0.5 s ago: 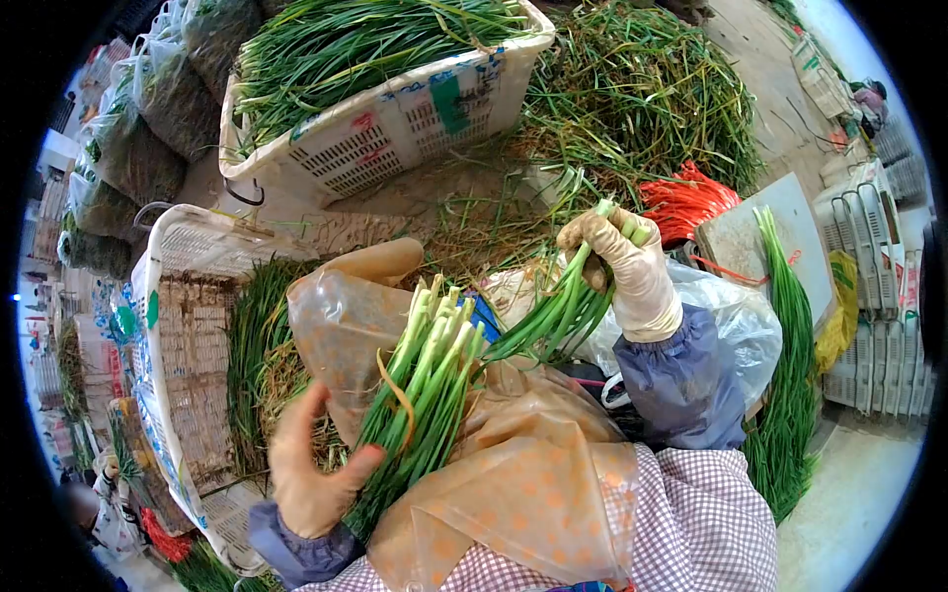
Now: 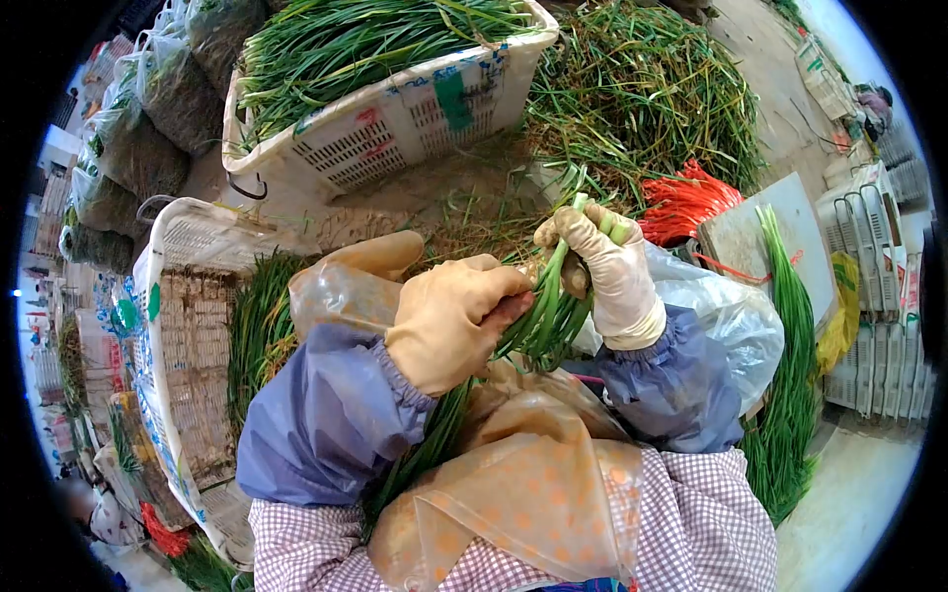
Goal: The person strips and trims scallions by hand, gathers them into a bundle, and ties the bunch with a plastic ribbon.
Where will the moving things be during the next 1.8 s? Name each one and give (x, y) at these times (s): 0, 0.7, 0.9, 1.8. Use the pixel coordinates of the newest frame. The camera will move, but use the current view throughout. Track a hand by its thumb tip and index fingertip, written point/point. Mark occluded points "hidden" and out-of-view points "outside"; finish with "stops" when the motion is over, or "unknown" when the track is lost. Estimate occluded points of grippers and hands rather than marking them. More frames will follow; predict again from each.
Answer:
small bunch of trimmed scallions: (560, 293) (551, 313) (551, 318) (533, 321)
left hand: (522, 304)/(523, 288) (457, 386)/(470, 356) (427, 377)/(439, 352) (468, 399)/(444, 389)
right hand: (560, 212)/(549, 235) (478, 330)/(473, 333) (529, 266)/(522, 278) (469, 347)/(457, 332)

